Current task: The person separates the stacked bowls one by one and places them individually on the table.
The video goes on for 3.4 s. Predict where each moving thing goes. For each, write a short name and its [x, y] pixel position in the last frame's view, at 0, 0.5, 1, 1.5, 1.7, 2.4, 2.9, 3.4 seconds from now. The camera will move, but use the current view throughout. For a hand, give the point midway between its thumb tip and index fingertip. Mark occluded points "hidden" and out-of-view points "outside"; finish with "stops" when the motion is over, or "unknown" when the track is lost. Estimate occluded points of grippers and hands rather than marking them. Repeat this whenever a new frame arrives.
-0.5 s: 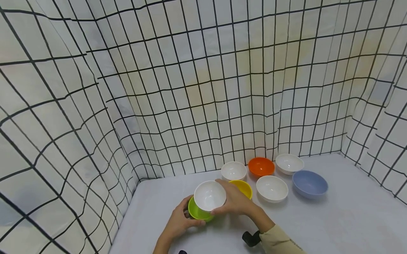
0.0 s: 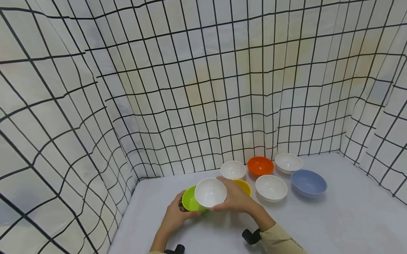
lime green bowl: [195, 200] [193, 189] [196, 183] [199, 181] [200, 180] stops
small white bowl: [211, 193] [210, 198] [208, 202] [207, 203] [205, 202] [203, 202] [203, 202] hidden
left hand: [187, 199] [183, 190] [184, 183] stops
right hand: [203, 193] [203, 197] [203, 200] [202, 201] [201, 200] stops

